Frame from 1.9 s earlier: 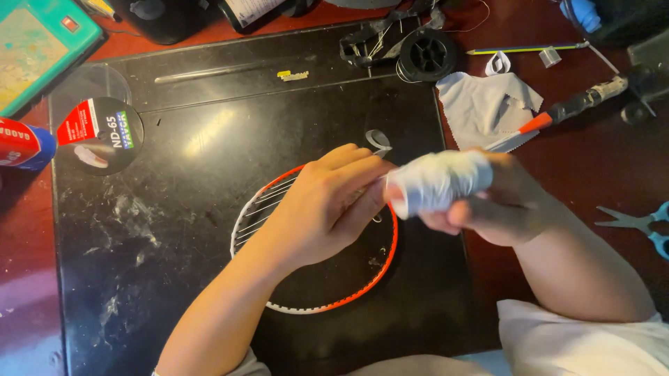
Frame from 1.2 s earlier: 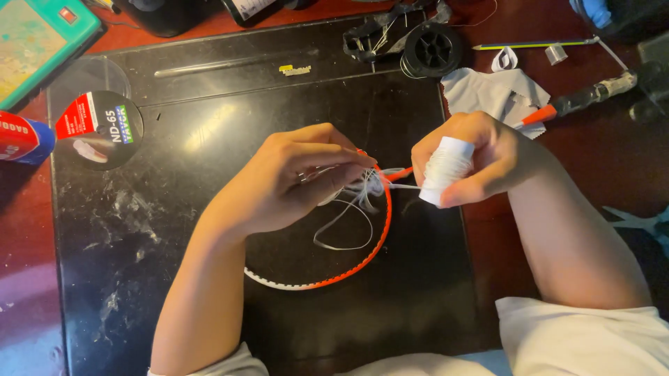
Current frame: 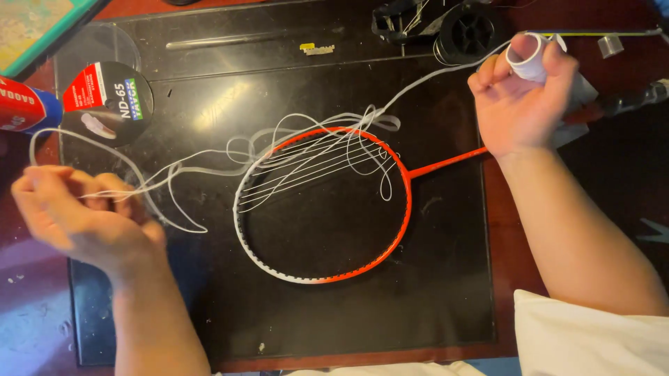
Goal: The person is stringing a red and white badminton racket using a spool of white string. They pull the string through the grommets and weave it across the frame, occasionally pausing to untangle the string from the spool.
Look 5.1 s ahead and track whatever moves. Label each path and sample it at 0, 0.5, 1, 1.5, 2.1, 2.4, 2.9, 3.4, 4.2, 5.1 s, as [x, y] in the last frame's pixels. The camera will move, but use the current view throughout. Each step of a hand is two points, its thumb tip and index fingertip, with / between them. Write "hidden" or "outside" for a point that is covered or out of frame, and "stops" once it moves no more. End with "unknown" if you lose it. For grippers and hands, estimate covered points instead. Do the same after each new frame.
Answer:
spool of white string: [533, 56] [543, 51] [531, 57] [520, 92] [499, 134] [445, 157] [466, 132] [453, 165] [462, 113] [450, 114]
loose white string: [261, 151] [259, 149] [254, 144] [243, 115] [236, 132] [242, 98] [217, 119] [219, 130] [284, 74] [352, 65]
right hand: [558, 52]/[517, 64] [571, 46]/[536, 28] [563, 66]/[513, 68] [591, 72]/[500, 120] [529, 156]/[481, 146] [463, 172]/[435, 166] [475, 160]/[463, 140] [469, 193]/[459, 180] [467, 141]/[462, 121] [451, 136]/[457, 123]

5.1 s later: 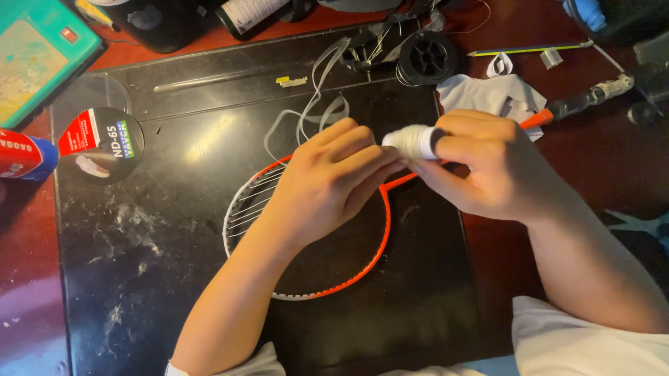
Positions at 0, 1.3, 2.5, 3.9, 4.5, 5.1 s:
spool of white string: [412, 143] [453, 107] [412, 136] [403, 139] [408, 153] [486, 65]
loose white string: [314, 110] [408, 147] [390, 207] [381, 157] [388, 163] [405, 146]
left hand: [397, 171]/[391, 157] [397, 178]/[401, 161] [394, 174]/[394, 162] [383, 166]/[371, 163] [386, 167]/[381, 158] [400, 184]/[396, 158]
right hand: [415, 163]/[420, 151] [448, 135]/[435, 119] [418, 156]/[423, 143] [407, 161]/[418, 150] [416, 172]/[435, 166] [505, 99]/[467, 80]

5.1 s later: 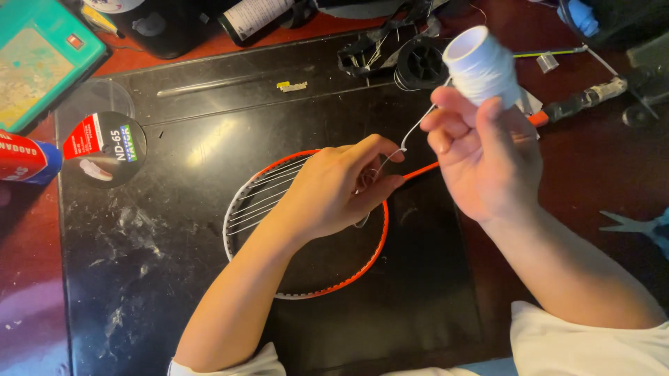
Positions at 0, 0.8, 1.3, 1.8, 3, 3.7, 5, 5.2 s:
spool of white string: [481, 69] [415, 152] [424, 126] [525, 12] [346, 135] [368, 163] [469, 142] [493, 138]
loose white string: [402, 148] [356, 124] [343, 131] [338, 254] [376, 166] [344, 233] [383, 159] [381, 161]
left hand: [398, 186]/[394, 160] [306, 100]/[315, 113] [261, 91]/[268, 111] [266, 327]/[250, 336] [334, 136]/[341, 114] [366, 171]/[350, 149] [389, 164]/[363, 187] [377, 174]/[364, 190]
right hand: [499, 102]/[462, 84] [427, 172]/[420, 158] [433, 148]/[448, 139] [537, 34]/[555, 17] [497, 98]/[496, 89] [392, 205]/[403, 178] [493, 178]/[477, 133] [507, 171]/[500, 118]

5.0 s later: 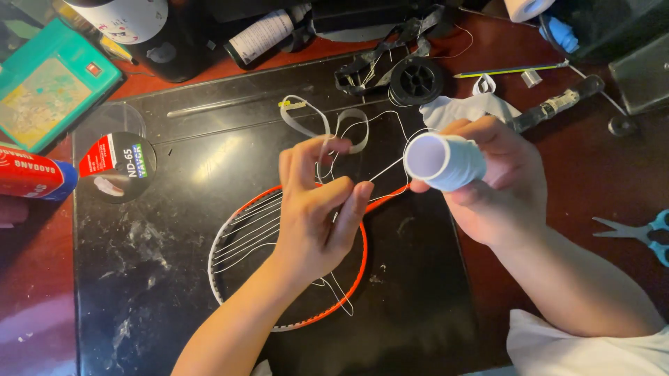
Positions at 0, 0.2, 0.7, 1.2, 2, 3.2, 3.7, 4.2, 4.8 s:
spool of white string: [444, 161] [462, 158] [396, 166] [394, 245] [397, 200] [395, 196] [382, 194] [392, 197] [402, 227]
loose white string: [366, 178] [367, 178] [351, 204] [325, 222] [375, 237] [358, 172] [356, 172] [354, 178] [339, 155]
left hand: [369, 182]/[347, 204] [362, 191]/[351, 205] [348, 209]/[318, 229] [313, 155]/[277, 168] [422, 264]/[368, 130] [363, 215]/[358, 206] [370, 221]/[363, 215] [370, 217]/[365, 209] [371, 225]/[372, 216]
right hand: [466, 195]/[452, 153] [476, 188]/[469, 140] [400, 187]/[407, 157] [413, 264]/[396, 231] [397, 225]/[413, 189] [401, 218]/[409, 186] [388, 216]/[394, 183] [397, 224]/[409, 182] [440, 248]/[402, 211]

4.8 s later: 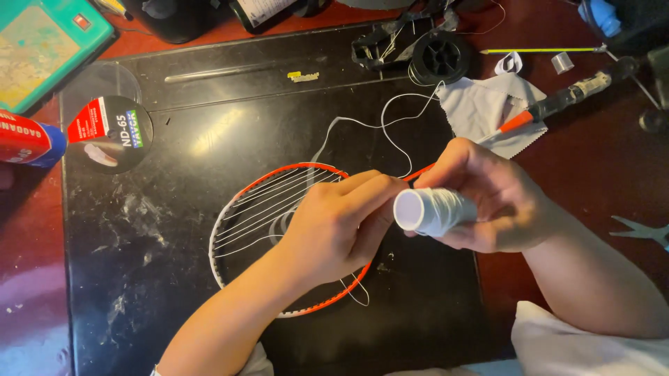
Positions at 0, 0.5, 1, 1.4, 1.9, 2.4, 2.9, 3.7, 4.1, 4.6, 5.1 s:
spool of white string: [434, 211] [431, 165] [415, 172] [417, 182] [419, 183] [435, 234] [423, 201] [421, 179] [431, 150] [419, 165] [422, 203]
loose white string: [366, 125] [359, 106] [378, 125] [381, 117] [369, 136] [344, 275] [342, 276] [274, 218] [282, 209] [281, 211] [265, 226]
left hand: [398, 207]/[401, 197] [405, 217]/[388, 211] [402, 211]/[391, 205] [402, 203]/[389, 200] [398, 208]/[390, 197] [402, 202]/[389, 198] [406, 209]/[397, 200] [401, 206]/[388, 201] [407, 200]/[395, 201] [412, 216]/[391, 211] [410, 205]/[390, 206]
right hand: [477, 237]/[435, 192] [430, 196]/[445, 149] [412, 199]/[413, 157] [418, 207]/[411, 172] [417, 212]/[417, 168] [449, 262]/[430, 222] [420, 234]/[411, 193] [421, 208]/[423, 167] [435, 173]/[432, 135] [418, 190]/[418, 152] [425, 229]/[411, 192]

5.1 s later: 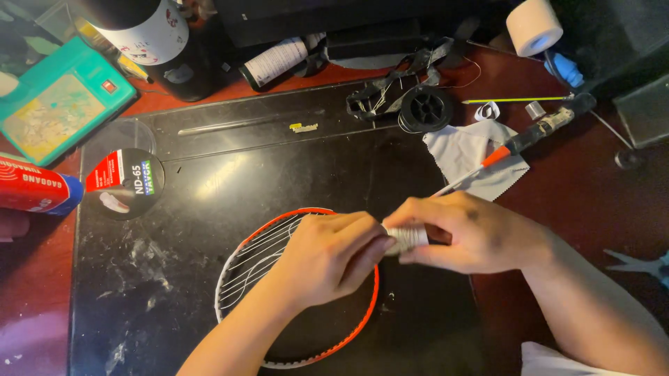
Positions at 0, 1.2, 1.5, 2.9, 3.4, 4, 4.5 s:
spool of white string: [405, 239] [405, 234] [403, 238] [410, 222] [408, 221] [398, 224] [393, 223]
loose white string: [256, 266] [379, 231] [355, 234] [369, 215] [360, 210] [362, 220] [358, 223]
left hand: [389, 241]/[372, 243] [372, 249]/[375, 234] [370, 254]/[371, 236] [356, 243]/[359, 228] [363, 233]/[360, 219] [357, 229]/[357, 231] [348, 242]/[365, 246]
right hand: [408, 264]/[393, 229] [411, 251]/[391, 225] [417, 238]/[390, 234] [427, 213]/[395, 214] [428, 214]/[396, 213] [416, 223]/[387, 215] [414, 221]/[381, 211]

